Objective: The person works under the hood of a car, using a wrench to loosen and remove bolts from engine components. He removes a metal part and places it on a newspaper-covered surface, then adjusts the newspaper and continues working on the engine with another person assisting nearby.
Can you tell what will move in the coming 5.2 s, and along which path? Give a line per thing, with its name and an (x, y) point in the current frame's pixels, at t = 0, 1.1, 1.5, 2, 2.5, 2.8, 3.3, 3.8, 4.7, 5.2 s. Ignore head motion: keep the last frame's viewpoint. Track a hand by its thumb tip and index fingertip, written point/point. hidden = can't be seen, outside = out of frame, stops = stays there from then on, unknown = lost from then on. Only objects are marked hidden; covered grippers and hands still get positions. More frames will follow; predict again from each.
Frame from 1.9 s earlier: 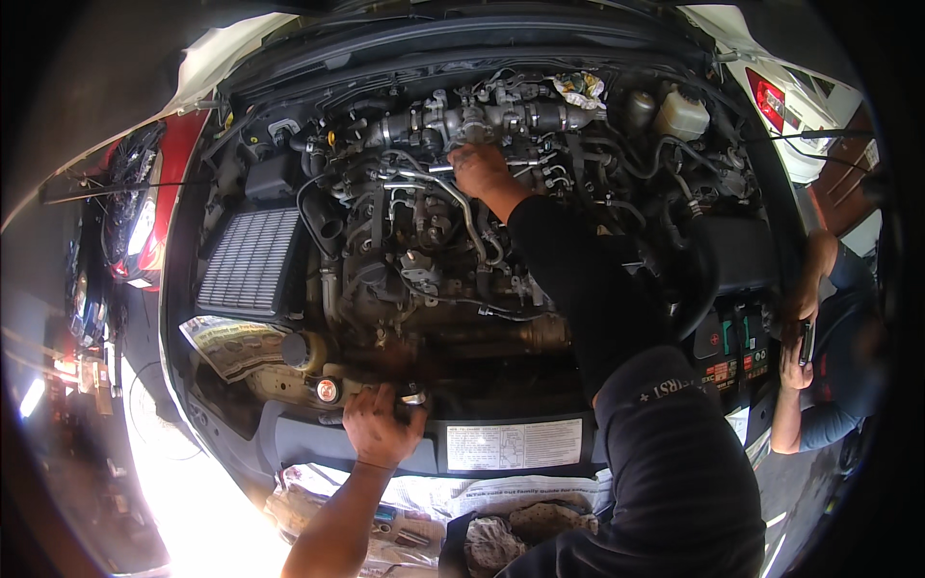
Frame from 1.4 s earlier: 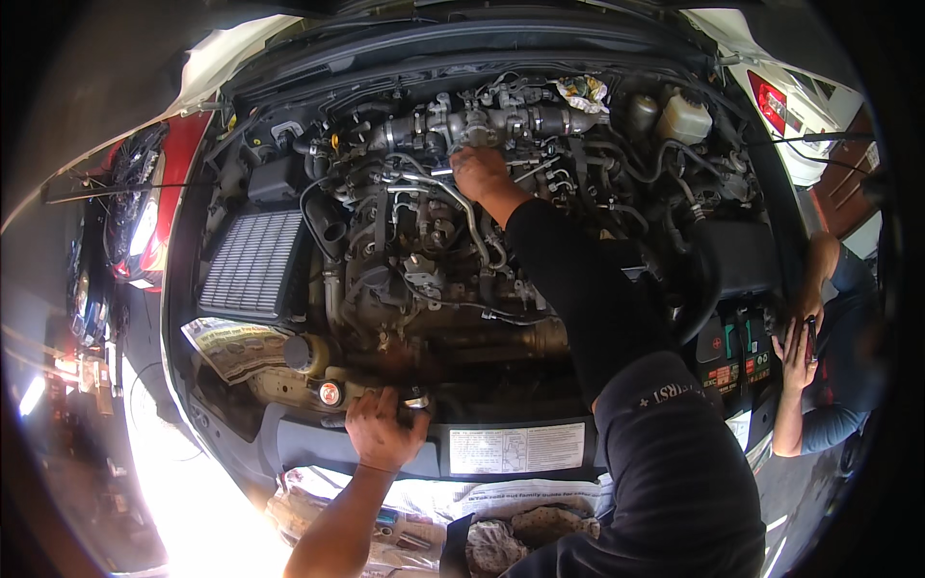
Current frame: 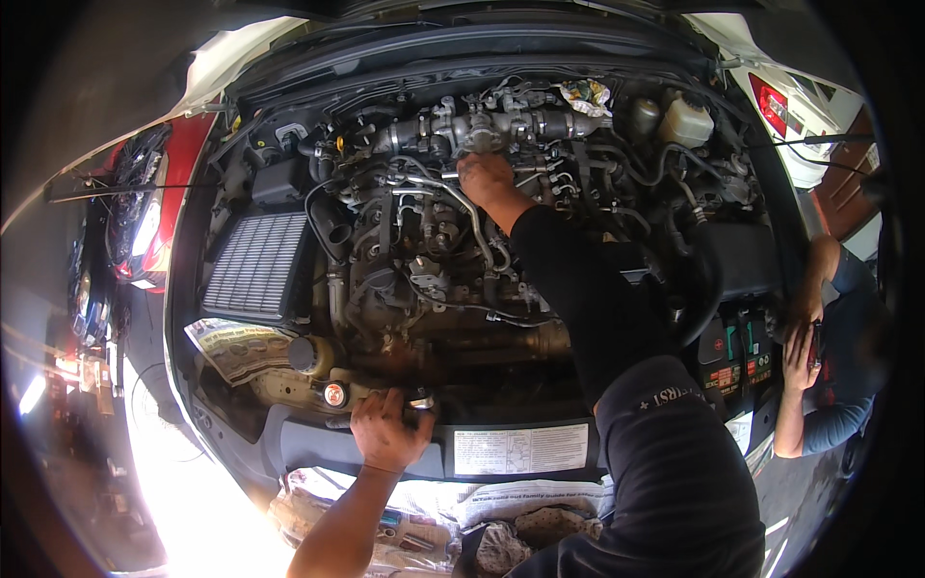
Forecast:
metal ratchet wrench: (405, 406) (409, 403) (400, 383) (416, 395) (520, 436) (508, 413) (484, 335) (494, 246) (487, 216) (488, 217)
socket extension bar: (488, 172) (502, 170) (715, 459) (701, 453) (567, 359) (552, 333) (518, 278) (514, 201) (492, 189) (493, 190)
left hand: (424, 409)/(406, 401) (426, 408)/(411, 394) (418, 392)/(391, 368) (446, 409)/(423, 382) (540, 461)/(527, 429) (528, 435)/(514, 406) (515, 360)/(504, 338) (521, 264)/(500, 251) (506, 230)/(484, 220) (506, 233)/(482, 223)
right hand: (465, 173)/(465, 177) (482, 177)/(497, 168) (678, 467)/(695, 456) (709, 417)/(696, 415) (575, 274)/(577, 293) (561, 246)/(559, 267) (504, 207)/(499, 222) (508, 142)/(510, 155) (485, 172)/(483, 173) (489, 160)/(482, 176)

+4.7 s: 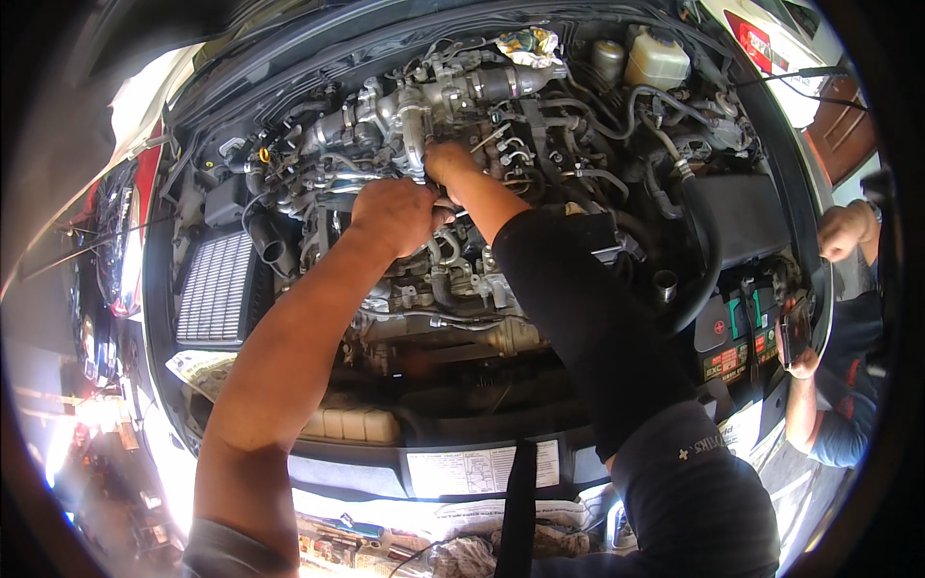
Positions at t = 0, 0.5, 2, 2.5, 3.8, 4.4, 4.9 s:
metal ratchet wrench: (423, 205) (425, 206) (378, 199) (386, 209) (366, 199) (353, 232) (384, 206)
socket extension bar: (432, 171) (433, 171) (428, 157) (427, 157) (397, 167) (405, 169) (405, 164)
left hand: (446, 218)/(423, 209) (446, 221)/(420, 213) (402, 159)/(356, 166) (385, 197)/(354, 198) (371, 198)/(343, 185) (342, 212)/(318, 238) (407, 216)/(381, 209)
right hand: (426, 152)/(426, 152) (427, 138)/(426, 156) (425, 160)/(416, 168) (423, 159)/(414, 176) (396, 165)/(387, 176) (400, 168)/(411, 183) (397, 165)/(391, 175)

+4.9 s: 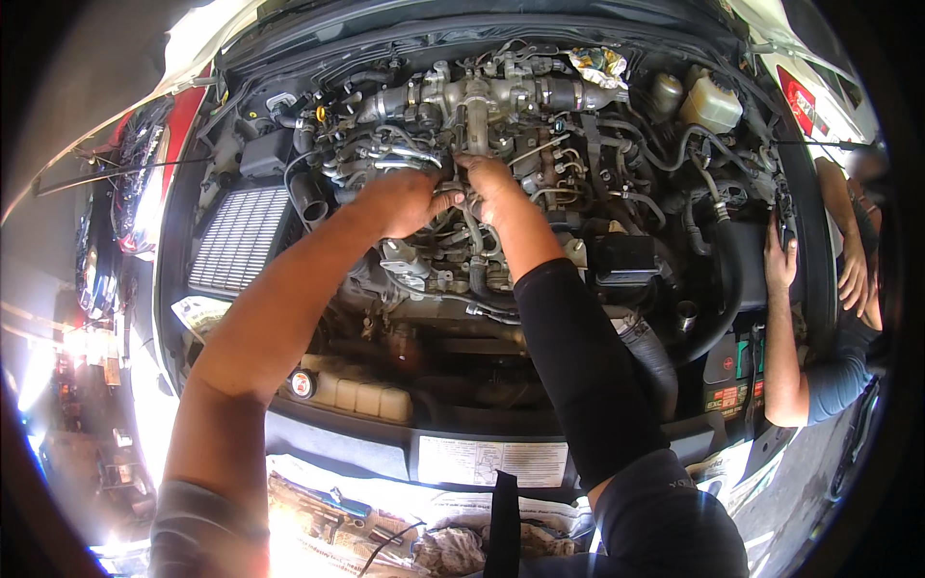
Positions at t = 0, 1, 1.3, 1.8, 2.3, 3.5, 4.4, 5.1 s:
right hand: (455, 151)/(447, 159) (450, 159)/(456, 164) (452, 164)/(460, 169) (457, 159)/(467, 160) (447, 151)/(458, 165) (444, 152)/(447, 161) (444, 153)/(450, 160) (440, 159)/(448, 170)

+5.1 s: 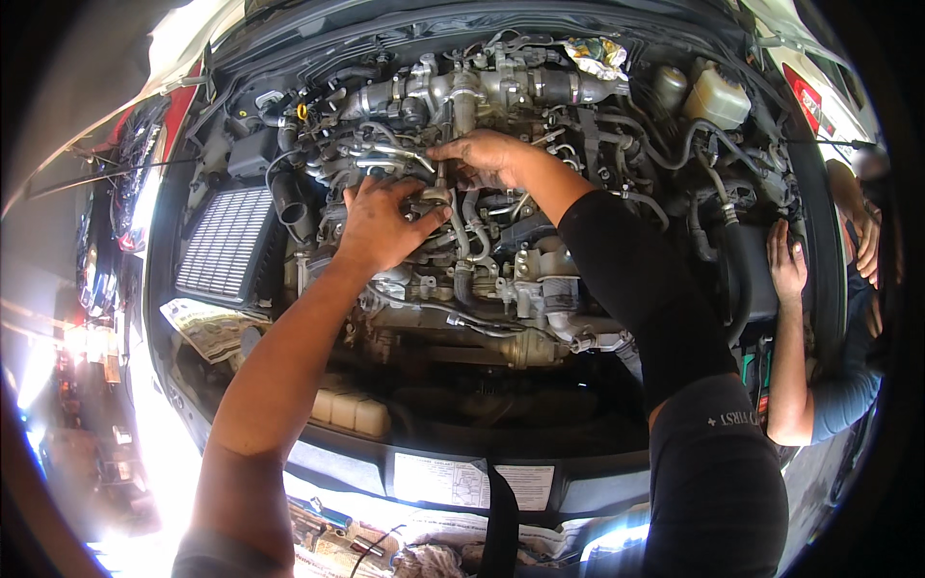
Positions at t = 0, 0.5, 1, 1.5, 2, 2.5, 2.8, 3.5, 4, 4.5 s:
metal ratchet wrench: (421, 194) (436, 208) (468, 200) (462, 197) (462, 199) (458, 193) (465, 199) (463, 195) (462, 197) (472, 196)
socket extension bar: (442, 156) (467, 164) (485, 156) stops
left hand: (446, 216)/(416, 193) (456, 228)/(433, 198) (487, 217)/(461, 197) (478, 218)/(458, 196) (481, 209)/(458, 196) (475, 211)/(450, 190) (496, 208)/(463, 197) (493, 210)/(459, 190) (493, 208)/(456, 189) (502, 207)/(465, 189)
right hand: (423, 157)/(432, 169) (449, 164)/(458, 175) (463, 158)/(473, 171) (465, 155)/(478, 171) (471, 151)/(481, 162) (469, 156)/(478, 163) (467, 153)/(479, 158) (466, 149)/(472, 160) stops

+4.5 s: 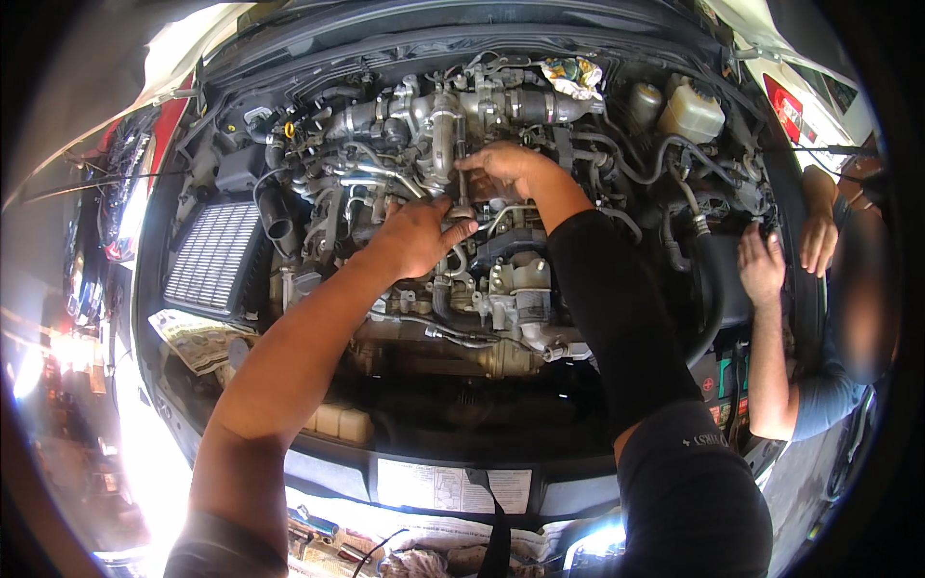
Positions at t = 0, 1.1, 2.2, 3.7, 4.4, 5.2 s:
metal ratchet wrench: (449, 214) (404, 283) (455, 207) (461, 239) (477, 240) (486, 240)
socket extension bar: (462, 172) (444, 211) (460, 166) (464, 163) (469, 163) (474, 165)
left hand: (478, 224)/(443, 207) (433, 317)/(411, 276) (481, 214)/(434, 211) (454, 185)/(468, 196) (463, 181)/(474, 200) (467, 175)/(484, 185)
right hand: (444, 165)/(451, 174) (449, 160)/(461, 166) (434, 172)/(460, 169) (459, 117)/(483, 110) stops

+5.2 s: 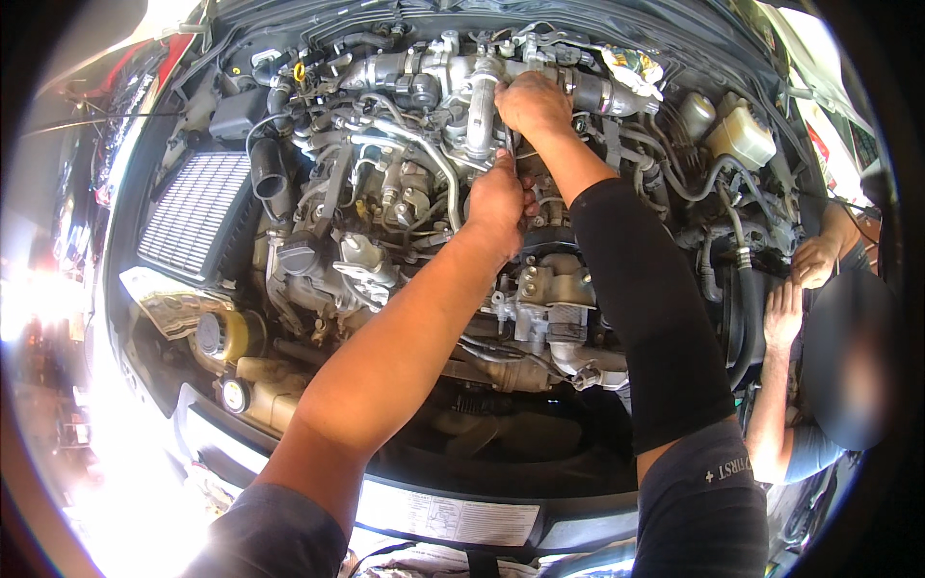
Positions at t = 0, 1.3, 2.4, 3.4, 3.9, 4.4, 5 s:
left hand: (503, 152)/(521, 168) (518, 163)/(501, 169) (462, 85)/(436, 98) (464, 82)/(451, 103) (463, 82)/(452, 105) (464, 80)/(455, 101) (470, 77)/(450, 105)
right hand: (497, 85)/(524, 88) (505, 68)/(538, 74) (461, 117)/(495, 111) (457, 113)/(486, 107) (454, 110)/(482, 105) (460, 106)/(490, 99) (458, 107)/(487, 98)

